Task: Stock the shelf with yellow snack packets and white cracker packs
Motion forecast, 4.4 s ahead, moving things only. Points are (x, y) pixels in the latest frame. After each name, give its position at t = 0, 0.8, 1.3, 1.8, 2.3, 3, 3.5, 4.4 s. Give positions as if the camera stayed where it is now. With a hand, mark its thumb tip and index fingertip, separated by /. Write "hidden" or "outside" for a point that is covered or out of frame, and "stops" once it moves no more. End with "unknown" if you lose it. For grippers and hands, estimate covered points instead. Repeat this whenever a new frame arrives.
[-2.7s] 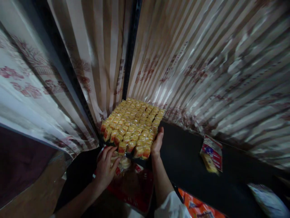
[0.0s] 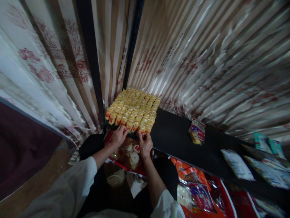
yellow snack packet with red label: hidden hidden hidden (123, 150) (145, 155) (173, 144) (178, 125) (178, 108)
left hand: (127, 130)/(126, 132) (113, 147)/(113, 147) (118, 148)/(115, 149) (120, 150)/(121, 151) (138, 160)/(143, 154) (168, 145)/(169, 141) (173, 123)/(172, 122) (170, 109)/(170, 107)
right hand: (141, 132)/(141, 137) (123, 152)/(121, 154) unknown

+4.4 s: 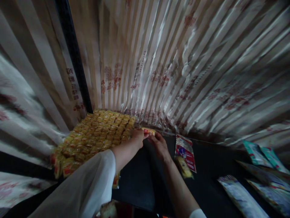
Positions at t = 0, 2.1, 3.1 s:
yellow snack packet with red label: (148, 132) (137, 124) (137, 128)
yellow snack packet with red label: (184, 168) (184, 168) (166, 168)
left hand: (143, 131)/(144, 129) (139, 126)/(141, 126) (159, 168)/(164, 162)
right hand: (150, 134)/(151, 131) (147, 131)/(147, 129) (173, 168)/(168, 165)

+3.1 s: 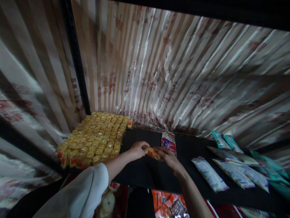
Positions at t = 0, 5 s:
yellow snack packet with red label: (153, 153) (128, 125)

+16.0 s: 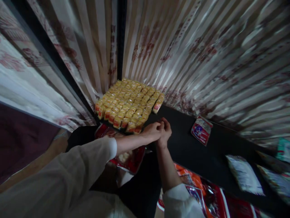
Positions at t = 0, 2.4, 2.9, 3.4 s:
right hand: (162, 122)/(162, 119) (123, 145)/(122, 145) (122, 147)/(119, 146) (119, 141)/(118, 142)

